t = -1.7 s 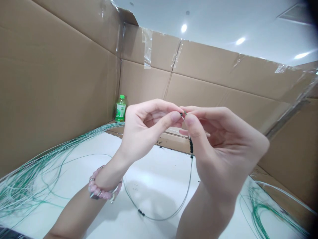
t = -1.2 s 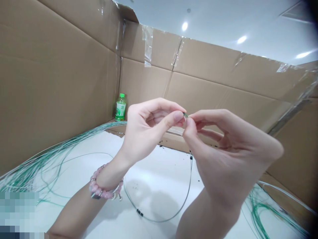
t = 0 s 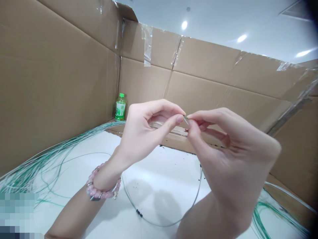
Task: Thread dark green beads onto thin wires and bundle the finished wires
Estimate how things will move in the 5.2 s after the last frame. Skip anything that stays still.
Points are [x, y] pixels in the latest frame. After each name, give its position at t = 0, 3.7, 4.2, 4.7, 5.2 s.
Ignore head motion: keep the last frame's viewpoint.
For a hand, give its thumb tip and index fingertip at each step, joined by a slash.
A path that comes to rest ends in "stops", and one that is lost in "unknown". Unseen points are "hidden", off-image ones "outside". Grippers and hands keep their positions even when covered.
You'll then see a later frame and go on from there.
thin green and white wire pair with beads: [164, 226] [169, 237] [176, 222] [184, 202] [196, 177]
left hand: [185, 118]/[189, 118] [174, 156]/[173, 155] unknown
right hand: [190, 124]/[188, 127] [194, 128]/[195, 124] unknown

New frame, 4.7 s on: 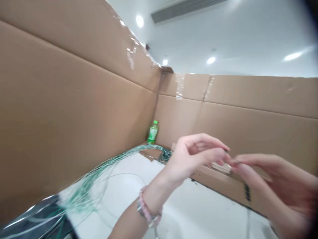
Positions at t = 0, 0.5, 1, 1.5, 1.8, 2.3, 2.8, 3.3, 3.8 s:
thin green and white wire pair with beads: outside [254, 232] outside outside outside outside outside outside outside
dark green bead: [227, 152] [223, 151] [226, 154] [227, 152] [224, 149] [222, 147] [220, 147] [222, 148] [221, 151]
left hand: [231, 155]/[228, 155] [228, 150]/[228, 154] [231, 153]/[230, 156] [229, 153]/[231, 153] [225, 149]/[231, 150] [223, 147]/[224, 148] [220, 147]/[222, 148] [223, 148]/[223, 149] [223, 151]/[226, 152]

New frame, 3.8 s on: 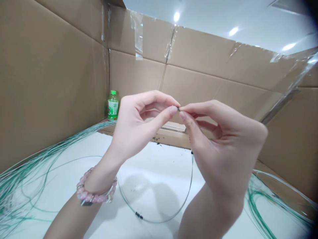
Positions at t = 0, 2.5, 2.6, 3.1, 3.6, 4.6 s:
thin green and white wire pair with beads: [162, 222] [236, 238] outside hidden hidden outside
dark green bead: hidden [191, 124] [180, 111] [175, 106] [185, 114] hidden
left hand: [180, 108]/[183, 109] [186, 117]/[186, 121] [182, 109]/[183, 116] [181, 100]/[183, 111] [192, 110]/[186, 113] [189, 118]/[195, 120]
right hand: [187, 113]/[180, 117] [235, 112]/[238, 121] [216, 110]/[221, 121] [184, 113]/[185, 122] [185, 120]/[189, 124] [190, 126]/[186, 129]

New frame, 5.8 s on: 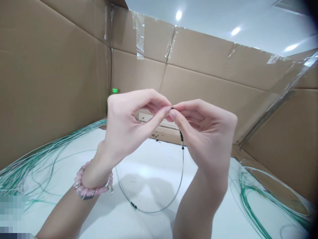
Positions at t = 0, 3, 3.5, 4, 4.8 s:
thin green and white wire pair with beads: [157, 212] hidden [211, 209] [149, 221] [150, 215]
dark green bead: hidden hidden hidden [165, 95] [170, 103]

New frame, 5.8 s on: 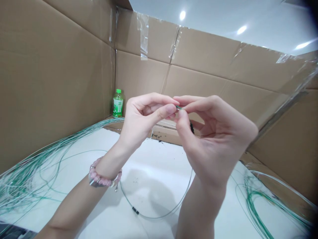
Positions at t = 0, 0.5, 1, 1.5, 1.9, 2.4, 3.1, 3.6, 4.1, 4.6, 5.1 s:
thin green and white wire pair with beads: [158, 217] [161, 216] [157, 217] [157, 217] [162, 212] [155, 221] [155, 222] [155, 223] [146, 224] [146, 225] [146, 222]
dark green bead: [177, 108] [180, 107] [178, 108] hidden hidden hidden hidden [174, 111] [168, 121] [171, 124] [165, 118]
left hand: [179, 106]/[178, 104] [182, 106]/[178, 105] [179, 103]/[178, 106] [185, 110]/[185, 113] [181, 105]/[181, 107] [179, 104]/[180, 106] [180, 107]/[180, 109] [173, 109]/[178, 113] [170, 108]/[167, 110] [169, 107]/[168, 112] [168, 99]/[161, 106]
right hand: [179, 115]/[178, 117] [180, 113]/[179, 116] [182, 116]/[176, 121] [183, 120]/[177, 127] [191, 112]/[185, 114] [187, 113]/[180, 118] [185, 112]/[179, 119] [178, 116]/[173, 117] [163, 126]/[168, 126] [168, 118]/[167, 128] [163, 124]/[164, 127]

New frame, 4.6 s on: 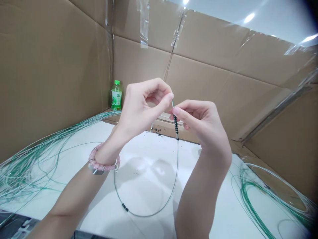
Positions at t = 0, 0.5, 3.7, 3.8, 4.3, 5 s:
thin green and white wire pair with beads: [149, 216] [150, 213] [163, 148] [161, 155] [156, 166] [157, 180]
dark green bead: [174, 116] [169, 109] hidden hidden hidden hidden
left hand: [173, 97]/[172, 103] [172, 88]/[165, 96] unknown
right hand: [172, 109]/[170, 120] [166, 116]/[167, 120] [209, 169]/[204, 167] [207, 172]/[202, 171] [201, 181]/[197, 176] [110, 149]/[112, 150]

